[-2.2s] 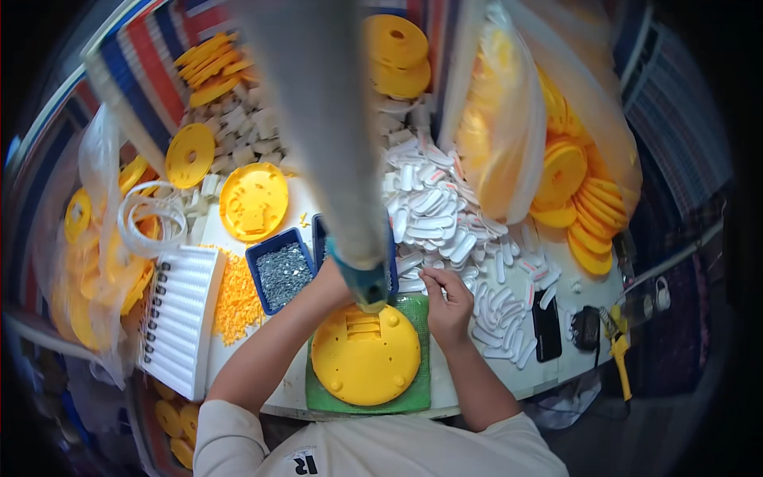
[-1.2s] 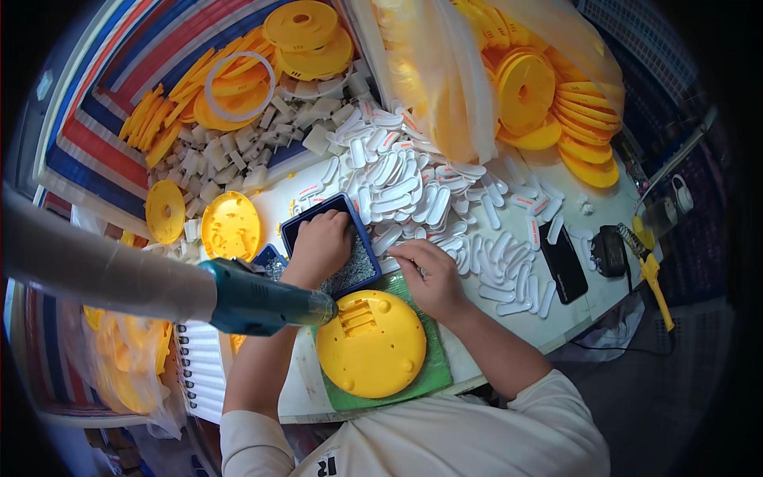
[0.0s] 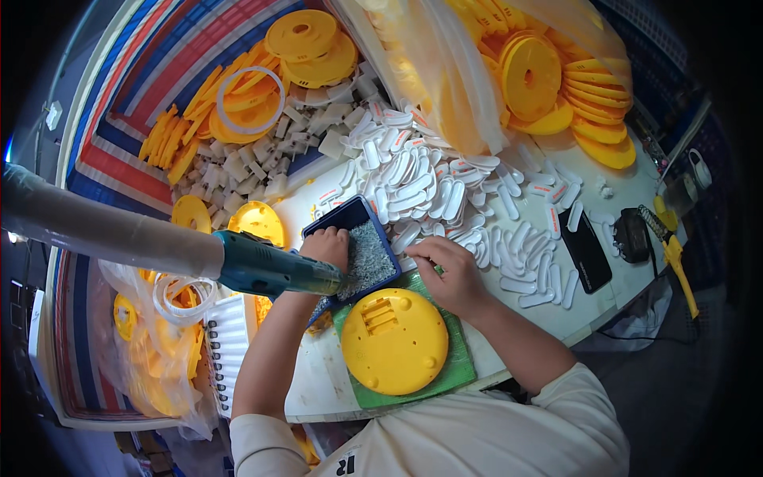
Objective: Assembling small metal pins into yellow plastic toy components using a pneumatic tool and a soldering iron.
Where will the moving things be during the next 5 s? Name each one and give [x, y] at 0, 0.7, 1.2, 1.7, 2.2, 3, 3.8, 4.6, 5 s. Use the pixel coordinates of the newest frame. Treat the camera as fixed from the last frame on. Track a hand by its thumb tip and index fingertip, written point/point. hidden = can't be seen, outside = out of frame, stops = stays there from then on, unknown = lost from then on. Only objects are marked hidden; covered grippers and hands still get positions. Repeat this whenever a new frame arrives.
left hand: [334, 255]/[339, 239] [321, 275]/[323, 257] [346, 275]/[341, 268] [352, 275]/[347, 268] [345, 330]/[340, 327] [383, 365]/[374, 363] [357, 314]/[350, 304] [352, 312]/[348, 310] [356, 316]/[358, 314]
right hand: [420, 257]/[411, 249] [416, 263]/[408, 254] [408, 265]/[407, 258] [411, 271]/[414, 265] [421, 325]/[418, 319] [383, 263]/[376, 256] [385, 257]/[384, 251] [412, 277]/[409, 269] [415, 286]/[418, 282]

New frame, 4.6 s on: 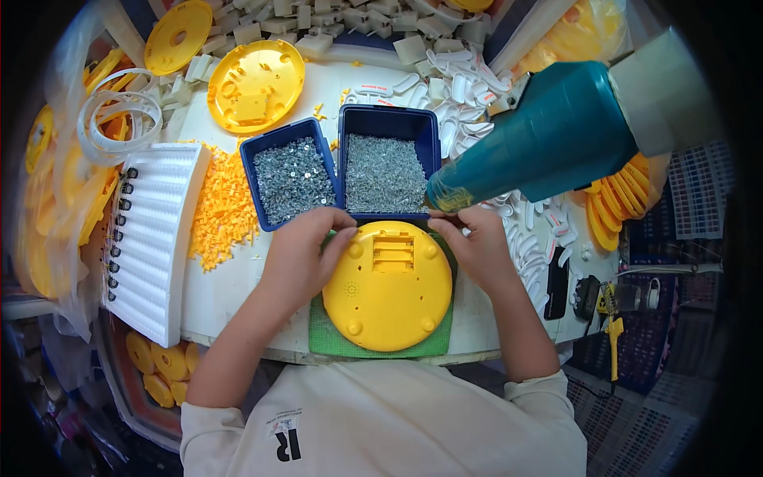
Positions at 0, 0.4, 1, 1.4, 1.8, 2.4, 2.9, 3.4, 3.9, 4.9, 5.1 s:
left hand: [350, 231]/[346, 226] [346, 236]/[346, 234] [359, 231]/[354, 231] [337, 251]/[354, 235] [358, 191]/[360, 176] [357, 185]/[357, 174] [355, 182]/[350, 176] [332, 234]/[327, 228] [323, 282]/[321, 276] [369, 181]/[366, 173] [362, 201]/[358, 193]
right hand: [434, 225]/[433, 215] [426, 234]/[428, 231] [421, 210]/[421, 200] [399, 184]/[403, 178] [406, 182]/[409, 176] [454, 267]/[457, 265] [462, 279]/[462, 275] [404, 183]/[406, 174] [404, 181]/[408, 180] [442, 330]/[445, 322] [424, 344]/[431, 338]

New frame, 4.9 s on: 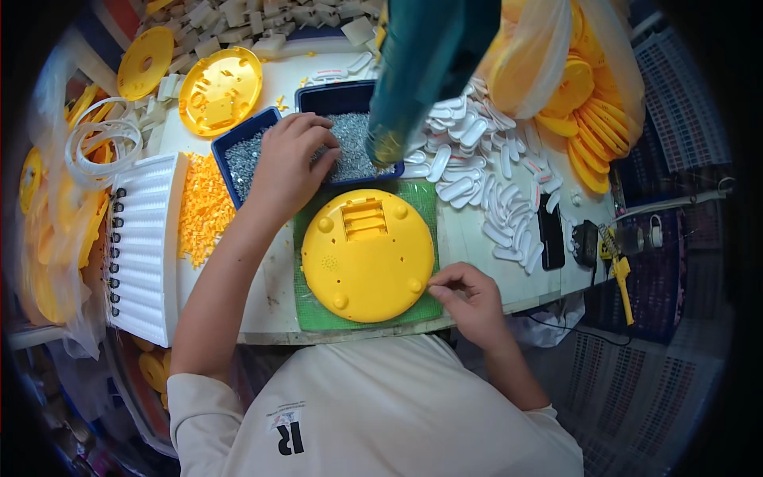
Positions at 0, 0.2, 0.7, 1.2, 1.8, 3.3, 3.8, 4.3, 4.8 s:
teal hanging power screwdriver: [427, 62] [427, 62] [427, 62] [491, 66] [508, 224] [454, 302] [481, 187] [427, 220] [484, 142]
left hand: [333, 154]/[328, 147] [326, 172]/[321, 165] [329, 298]/[325, 291] [356, 325]/[348, 310] [357, 237]/[330, 193] [370, 237]/[344, 194] [345, 258]/[313, 222] [347, 256]/[308, 219] [349, 243]/[317, 201]
right hand: [434, 291]/[435, 283] [417, 309]/[422, 301] [443, 278]/[449, 268] [552, 112]/[396, 58] [531, 228]/[418, 181] [338, 298]/[318, 291] [462, 226]/[306, 180] [331, 256]/[269, 244] [445, 152]/[309, 119]

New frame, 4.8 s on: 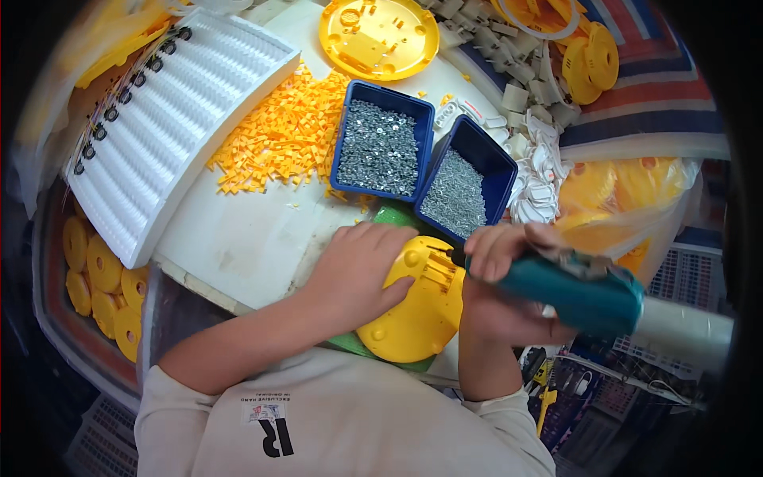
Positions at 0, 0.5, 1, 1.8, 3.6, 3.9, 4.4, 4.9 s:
yellow round toy assembly with battery compartment: [412, 298] [403, 301] [403, 306] [399, 303] [403, 281] [400, 280] [402, 285] [413, 288]
teal hanging power screwdriver: [560, 286] [515, 265] [563, 306] [549, 300] [509, 413] [490, 407] [510, 418] [461, 418]
left hand: [405, 280]/[409, 227] [422, 268]/[421, 237] [455, 293]/[467, 260] [452, 290]/[472, 246] [401, 353]/[428, 326] [402, 347]/[426, 324] [383, 352]/[421, 320] [356, 328]/[390, 306]
right hand: [587, 322]/[538, 216] [532, 283]/[469, 223] [574, 332]/[555, 259] [563, 332]/[543, 251] [517, 425]/[501, 376] [495, 420]/[479, 373] [515, 432]/[493, 372] [452, 431]/[417, 367]

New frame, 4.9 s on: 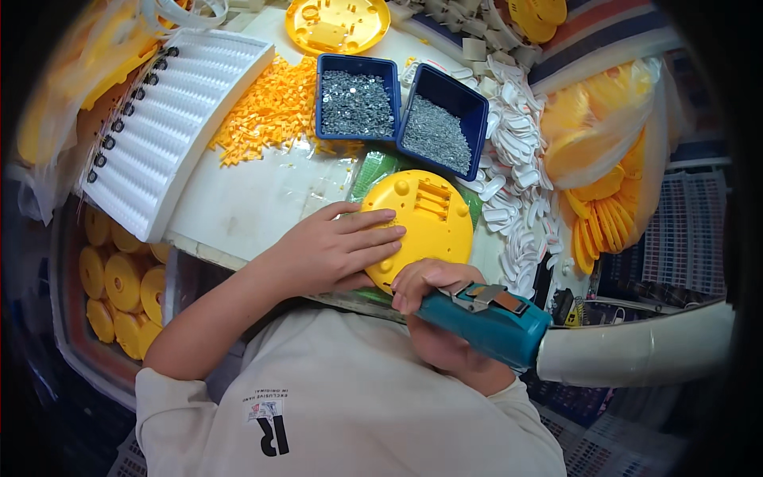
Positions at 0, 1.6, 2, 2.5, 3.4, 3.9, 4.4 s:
yellow round toy assembly with battery compartment: [416, 231] [477, 228] [409, 282] [424, 276] [463, 258] [396, 278] [397, 277]
teal hanging power screwdriver: [483, 322] [592, 158] stops
left hand: [366, 278]/[394, 245] [417, 249]/[438, 201] [363, 328]/[375, 323] [373, 316]/[387, 304] [401, 268]/[422, 238] [347, 330]/[364, 335] [351, 327]/[369, 333]
right hand: [476, 337]/[421, 271] [509, 256]/[487, 212] [437, 266]/[424, 251] [464, 286]/[446, 256] [460, 281]/[481, 241] [420, 308]/[426, 268] [401, 274]/[406, 246]

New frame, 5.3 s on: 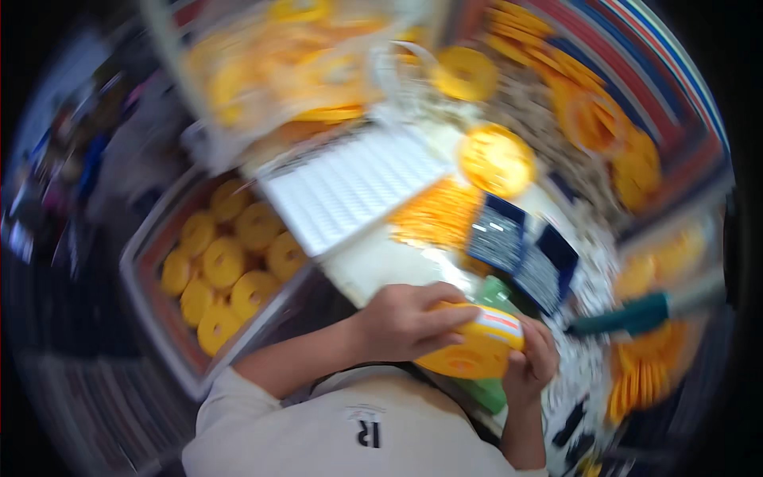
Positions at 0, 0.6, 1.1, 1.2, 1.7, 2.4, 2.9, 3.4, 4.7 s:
yellow round toy assembly with battery compartment: [470, 342] [210, 287] [191, 293] [185, 300] hidden hidden hidden hidden hidden
yellow round open housing shell: hidden hidden hidden hidden hidden [470, 231] [493, 360] [479, 338] [476, 340]
left hand: [455, 342]/[468, 311] [193, 305]/[199, 305] [212, 299]/[207, 298] [211, 286]/[202, 283] [320, 138]/[319, 123] [406, 256]/[428, 258] [435, 339]/[457, 340] [442, 386]/[452, 387] [419, 318]/[416, 308]
right hand: [504, 357]/[517, 319] [430, 333]/[425, 317] [427, 336]/[422, 324] [431, 336]/[426, 323] [456, 329]/[460, 317] [511, 323]/[486, 308] [528, 334]/[518, 327] [584, 261]/[584, 261] [529, 381]/[548, 360]

